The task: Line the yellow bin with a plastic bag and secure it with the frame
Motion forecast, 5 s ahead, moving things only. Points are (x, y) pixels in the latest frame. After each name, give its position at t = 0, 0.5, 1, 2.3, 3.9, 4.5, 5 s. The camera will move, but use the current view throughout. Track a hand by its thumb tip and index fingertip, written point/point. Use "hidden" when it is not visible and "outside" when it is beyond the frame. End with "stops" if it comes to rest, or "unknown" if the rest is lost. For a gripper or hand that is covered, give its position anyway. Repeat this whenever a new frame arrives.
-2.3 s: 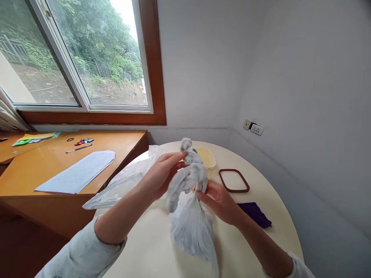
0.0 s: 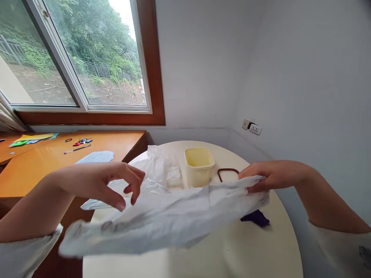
white plastic bag: (174, 218) (184, 232) (187, 220) (204, 147) (197, 162) (198, 167) (200, 182)
left hand: (130, 205)/(140, 203) (165, 260)/(168, 207) (183, 205)/(187, 185) (200, 151)/(195, 149) (176, 169)/(178, 155) (182, 182)/(188, 183) (190, 212)/(195, 215)
right hand: (247, 192)/(250, 197) (206, 223)/(199, 220) (205, 199)/(200, 198) (223, 116)/(222, 116) unknown

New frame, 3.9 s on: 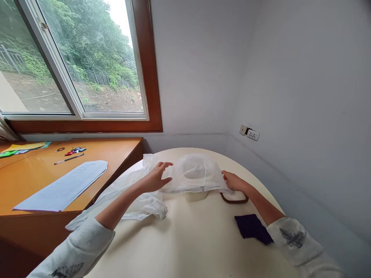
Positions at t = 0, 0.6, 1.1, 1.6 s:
white plastic bag: (194, 174) (195, 179) (198, 196) (197, 195)
left hand: (172, 182)/(174, 166) (178, 197)/(185, 198) (186, 234)/(192, 237) (195, 190)/(184, 165)

